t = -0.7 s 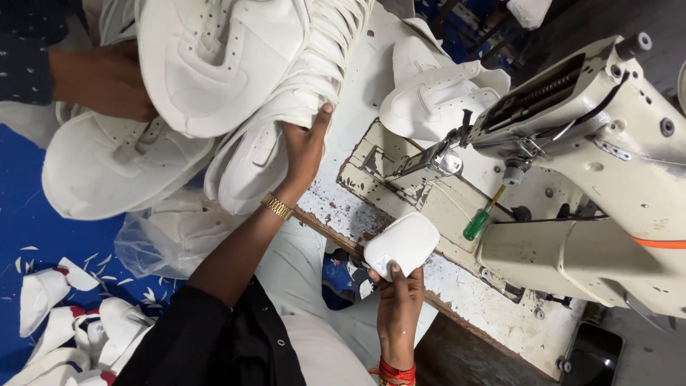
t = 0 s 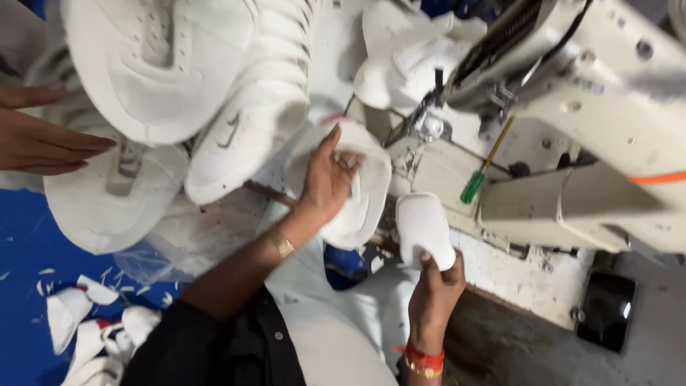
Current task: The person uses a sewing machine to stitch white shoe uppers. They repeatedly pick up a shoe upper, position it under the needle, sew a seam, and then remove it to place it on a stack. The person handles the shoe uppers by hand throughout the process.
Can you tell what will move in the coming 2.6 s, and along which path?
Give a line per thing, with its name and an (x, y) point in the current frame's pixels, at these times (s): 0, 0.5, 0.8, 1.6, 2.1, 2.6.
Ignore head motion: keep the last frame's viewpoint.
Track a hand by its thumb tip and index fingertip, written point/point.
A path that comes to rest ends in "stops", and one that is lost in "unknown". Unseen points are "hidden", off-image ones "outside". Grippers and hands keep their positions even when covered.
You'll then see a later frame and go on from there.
white shoe upper: (348, 188) (342, 170) (358, 172) (368, 200) (360, 199) (358, 199)
white shoe tongue piece: (424, 229) (413, 232) (458, 236) (409, 222) (390, 213) (381, 211)
left hand: (337, 138)/(344, 137) (348, 235)/(375, 199) (352, 231)/(356, 182) (351, 196)/(353, 174) (343, 191)/(345, 175) (339, 193)/(342, 176)
right hand: (426, 253)/(437, 244) (430, 259)/(439, 242) (471, 265)/(482, 247) (430, 230)/(438, 206) (418, 227)/(422, 203) (407, 223)/(425, 194)

